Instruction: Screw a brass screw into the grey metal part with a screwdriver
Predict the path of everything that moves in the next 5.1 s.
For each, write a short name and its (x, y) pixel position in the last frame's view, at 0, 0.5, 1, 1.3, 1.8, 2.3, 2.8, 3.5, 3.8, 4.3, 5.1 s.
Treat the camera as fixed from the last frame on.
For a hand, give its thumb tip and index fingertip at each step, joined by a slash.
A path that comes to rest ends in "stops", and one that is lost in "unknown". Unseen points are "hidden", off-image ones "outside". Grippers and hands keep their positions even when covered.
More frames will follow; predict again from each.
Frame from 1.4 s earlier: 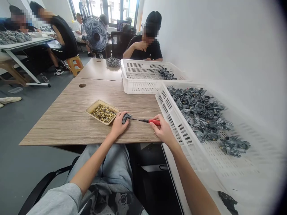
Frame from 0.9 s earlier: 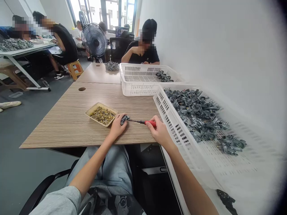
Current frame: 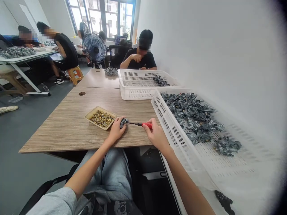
red-handled screwdriver: (140, 124) (144, 123) (143, 126) (145, 124) (148, 123) (149, 125) (147, 127) (145, 129) stops
left hand: (125, 124)/(126, 118) (128, 123)/(129, 114) (130, 125)/(128, 113) (129, 125)/(127, 116) (130, 132)/(130, 121) (132, 133)/(127, 121) (129, 129)/(129, 120) stops
right hand: (144, 125)/(147, 126) (148, 124)/(150, 124) (147, 125)/(148, 127) (150, 124)/(148, 126) (156, 124)/(153, 124) (155, 125)/(154, 126) (152, 127)/(151, 127) (150, 128)/(148, 128) stops

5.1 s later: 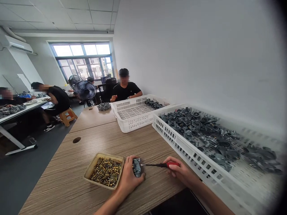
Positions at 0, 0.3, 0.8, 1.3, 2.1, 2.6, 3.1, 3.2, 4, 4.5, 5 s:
red-handled screwdriver: (161, 165) (162, 165) (160, 159) (161, 163) stops
right hand: (168, 164)/(166, 164) (167, 162)/(164, 162) (170, 157)/(168, 160) (169, 160)/(165, 160) (169, 160)/(164, 160) (169, 163)/(165, 162) (169, 159)/(166, 164) (168, 160)/(168, 165) (168, 160)/(170, 168) (167, 162)/(168, 165) (168, 161)/(170, 167)

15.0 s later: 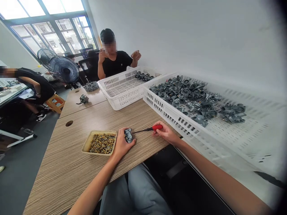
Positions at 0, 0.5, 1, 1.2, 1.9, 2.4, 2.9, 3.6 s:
right hand: (156, 130)/(155, 127) (155, 129)/(155, 129) (157, 126)/(156, 128) (156, 127)/(155, 127) (155, 133)/(154, 129) (155, 130)/(154, 125) (152, 133)/(152, 129) (151, 134)/(152, 130)

